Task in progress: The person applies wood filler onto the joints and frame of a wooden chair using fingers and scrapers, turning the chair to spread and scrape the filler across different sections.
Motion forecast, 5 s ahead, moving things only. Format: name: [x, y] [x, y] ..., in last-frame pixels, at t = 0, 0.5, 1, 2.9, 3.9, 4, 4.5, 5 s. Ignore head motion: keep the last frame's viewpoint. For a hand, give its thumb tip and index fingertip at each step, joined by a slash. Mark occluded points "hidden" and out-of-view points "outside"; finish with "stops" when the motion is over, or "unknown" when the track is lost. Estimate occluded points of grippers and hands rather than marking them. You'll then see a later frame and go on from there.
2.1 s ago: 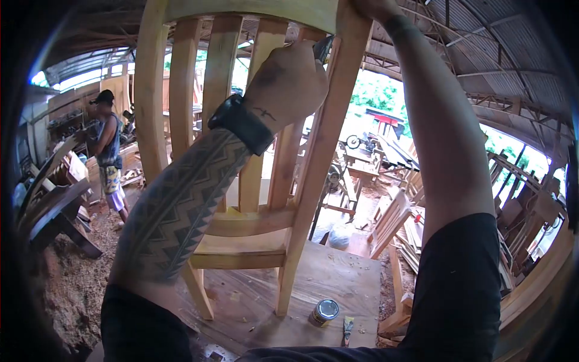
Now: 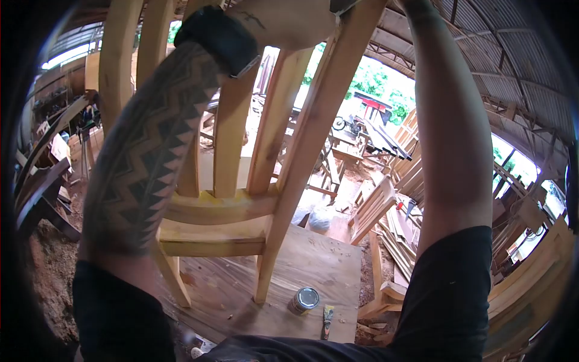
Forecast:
dark scraper blotched with filler: [342, 5] [330, 53] [318, 99] [81, 187] [139, 181] [140, 180] [124, 175] [109, 238]
dark flat scraper: hidden hidden hidden outside [332, 45] [322, 68] [281, 117] [272, 278]

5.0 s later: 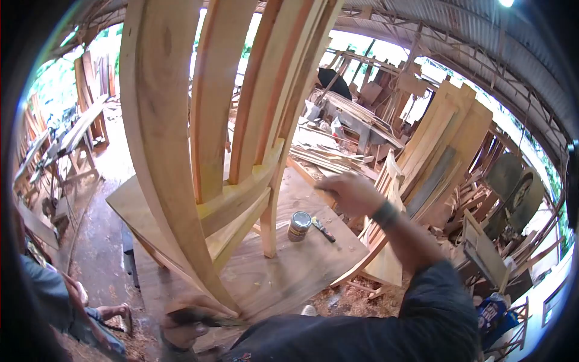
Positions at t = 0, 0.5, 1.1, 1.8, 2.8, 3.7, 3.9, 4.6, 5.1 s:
dark scraper blotched with filler: [201, 318] [269, 246] [291, 243] [283, 312] [203, 305] [165, 308] [178, 275] [170, 271] [169, 272]
dark flat scraper: [326, 195] [301, 233] [310, 229] [304, 263] [273, 117] outside outside [204, 27] [130, 93]
left hand: [207, 327]/[213, 303] [280, 245]/[282, 238] [308, 237]/[295, 226] [294, 310]/[288, 315] [205, 317]/[199, 296] [152, 321]/[150, 291] [167, 293]/[158, 253] [156, 288]/[159, 253] [154, 283]/[158, 256]
right hand: [330, 193]/[323, 189] [305, 238]/[295, 228] [315, 228]/[304, 225] [307, 260]/[296, 261] [292, 140]/[277, 103] unknown

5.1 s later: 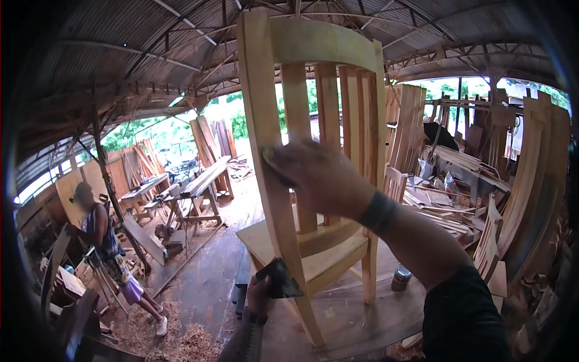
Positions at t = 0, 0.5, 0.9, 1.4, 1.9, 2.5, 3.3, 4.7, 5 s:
dark scraper blotched with filler: [280, 280] [276, 298] [301, 331] [307, 323] [337, 353] [355, 339] stops
dark flat scraper: [280, 167] [334, 291] [319, 328] [351, 323] [384, 338] [381, 341] [370, 313] [324, 111] [279, 49]
left hand: [267, 276]/[276, 264] [263, 299]/[270, 290] [296, 329]/[304, 324] [303, 323]/[309, 318] [334, 352]/[333, 352] outside [352, 355]/[349, 341] [263, 250]/[270, 246] [260, 214]/[283, 210]
right hand: [293, 180]/[275, 160] [335, 295]/[326, 281] [322, 333]/[312, 322] [354, 316]/[349, 316] [386, 335]/[381, 332] [380, 337]/[380, 338] [372, 316]/[371, 314] [338, 126]/[321, 106] [288, 66]/[282, 46]

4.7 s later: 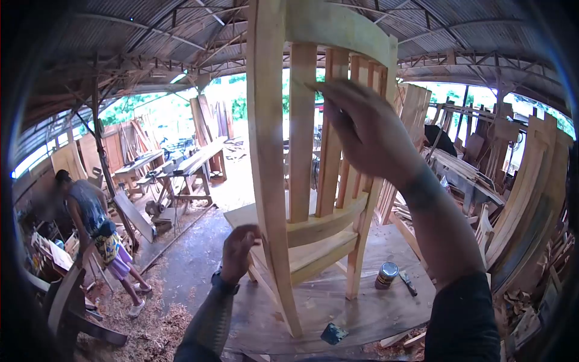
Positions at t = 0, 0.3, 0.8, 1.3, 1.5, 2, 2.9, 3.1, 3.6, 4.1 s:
dark flat scraper: [324, 95] [283, 27] [290, 56] [261, 32] [264, 73] [278, 246] [284, 261] [288, 301] [356, 344] [338, 338]
left hand: [248, 236]/[255, 232] [247, 198]/[272, 196] [247, 200]/[273, 199] [249, 200]/[274, 200] [249, 200]/[274, 199] [252, 202]/[271, 194] [256, 200]/[275, 195] [258, 205]/[277, 201] [290, 352]/[290, 356] [311, 352]/[310, 351]
right hand: [337, 112]/[321, 89] [290, 45]/[286, 24] [293, 67]/[292, 54] [273, 40]/[256, 32] [278, 90]/[258, 67] [284, 259]/[269, 245] [292, 266]/[273, 257] [302, 304]/[285, 297] [360, 347]/[356, 343] [338, 339]/[338, 336]

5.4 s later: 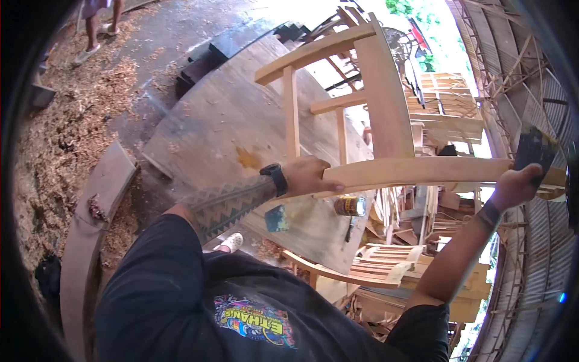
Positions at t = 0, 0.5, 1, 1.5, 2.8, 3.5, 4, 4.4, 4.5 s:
wooden slat-back chair: [425, 170] [442, 176] [450, 175] [444, 173] [402, 146] [399, 165] stops
dark flat scraper: [536, 152] [530, 163] [522, 166] [523, 163] [520, 152] [358, 253] [339, 258] [346, 251] [366, 237]
left hand: [341, 188]/[322, 178] [368, 188]/[338, 181] [378, 189]/[349, 180] [369, 193]/[346, 180] [281, 197]/[289, 175] [267, 189]/[265, 182] [296, 234]/[289, 229] [263, 197]/[248, 178] [294, 179]/[277, 142]
right hand: [524, 159]/[533, 168] [532, 167]/[528, 170] [524, 171]/[522, 171] [522, 168]/[519, 171] [511, 126]/[513, 123] [360, 260]/[357, 253] [345, 260]/[336, 261] [353, 252]/[346, 253] [373, 239]/[369, 237]

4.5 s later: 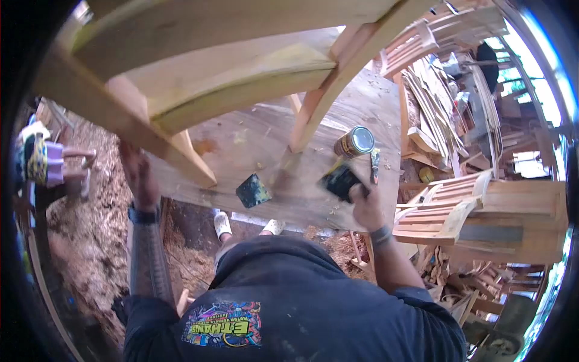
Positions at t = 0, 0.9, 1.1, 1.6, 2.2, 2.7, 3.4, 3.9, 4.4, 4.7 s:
dark flat scraper: [343, 182] [317, 169] [294, 165] [287, 121] [320, 109] [288, 133] [298, 101] [294, 106] [304, 102] [315, 112]
left hand: [146, 158]/[130, 137] [224, 197]/[217, 180] [278, 204]/[271, 177] [281, 141]/[281, 112] [326, 127]/[310, 105] [295, 144]/[287, 132] [301, 106]/[299, 95] [294, 115]/[293, 103] [306, 108]/[302, 91] [317, 120]/[312, 99]
right hand: [355, 183]/[351, 181] [321, 174]/[316, 164] [295, 174]/[290, 168] [351, 120]/[341, 120] outside outside [283, 3]/outside [284, 4]/[275, 1] stops

